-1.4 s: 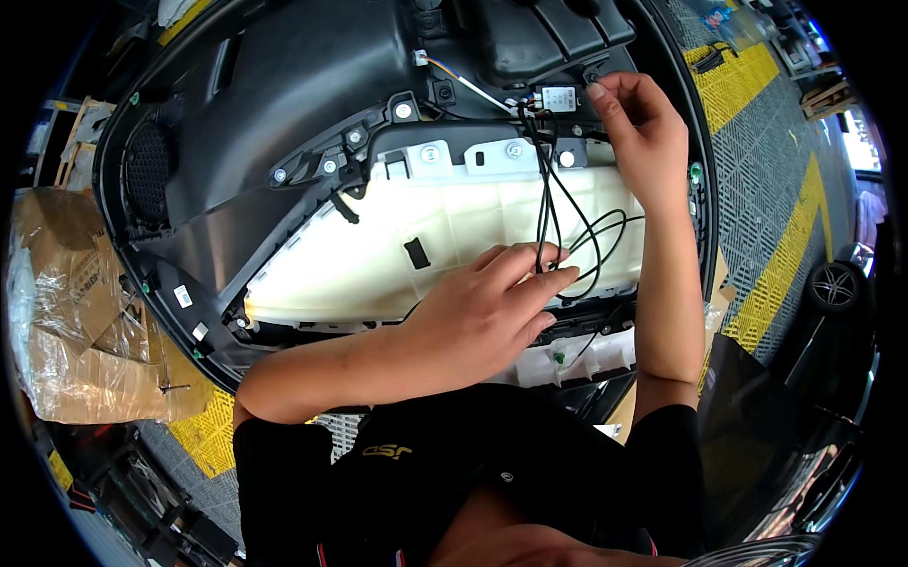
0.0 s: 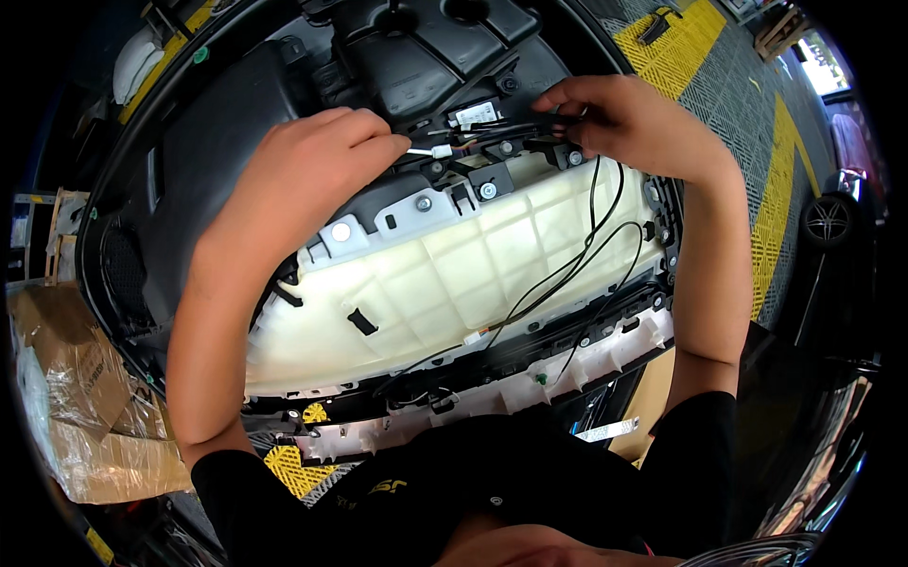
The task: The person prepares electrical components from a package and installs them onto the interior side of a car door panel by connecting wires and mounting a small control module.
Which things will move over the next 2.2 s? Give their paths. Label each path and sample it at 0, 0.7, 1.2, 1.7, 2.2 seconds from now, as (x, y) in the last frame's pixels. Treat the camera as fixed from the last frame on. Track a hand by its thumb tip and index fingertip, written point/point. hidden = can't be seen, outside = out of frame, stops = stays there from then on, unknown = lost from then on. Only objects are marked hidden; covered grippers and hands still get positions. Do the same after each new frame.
black wiring harness: (546, 130) (559, 131) (570, 133) (602, 149) (596, 201)
left hand: (363, 160)/(399, 136) (499, 129)/(517, 111) (543, 134)/(551, 133) (541, 132)/(552, 125) (546, 116)/(553, 116)
right hand: (578, 132)/(544, 107) (583, 129)/(562, 118) (590, 135)/(579, 122) (654, 144)/(649, 129) (598, 227)/(604, 228)

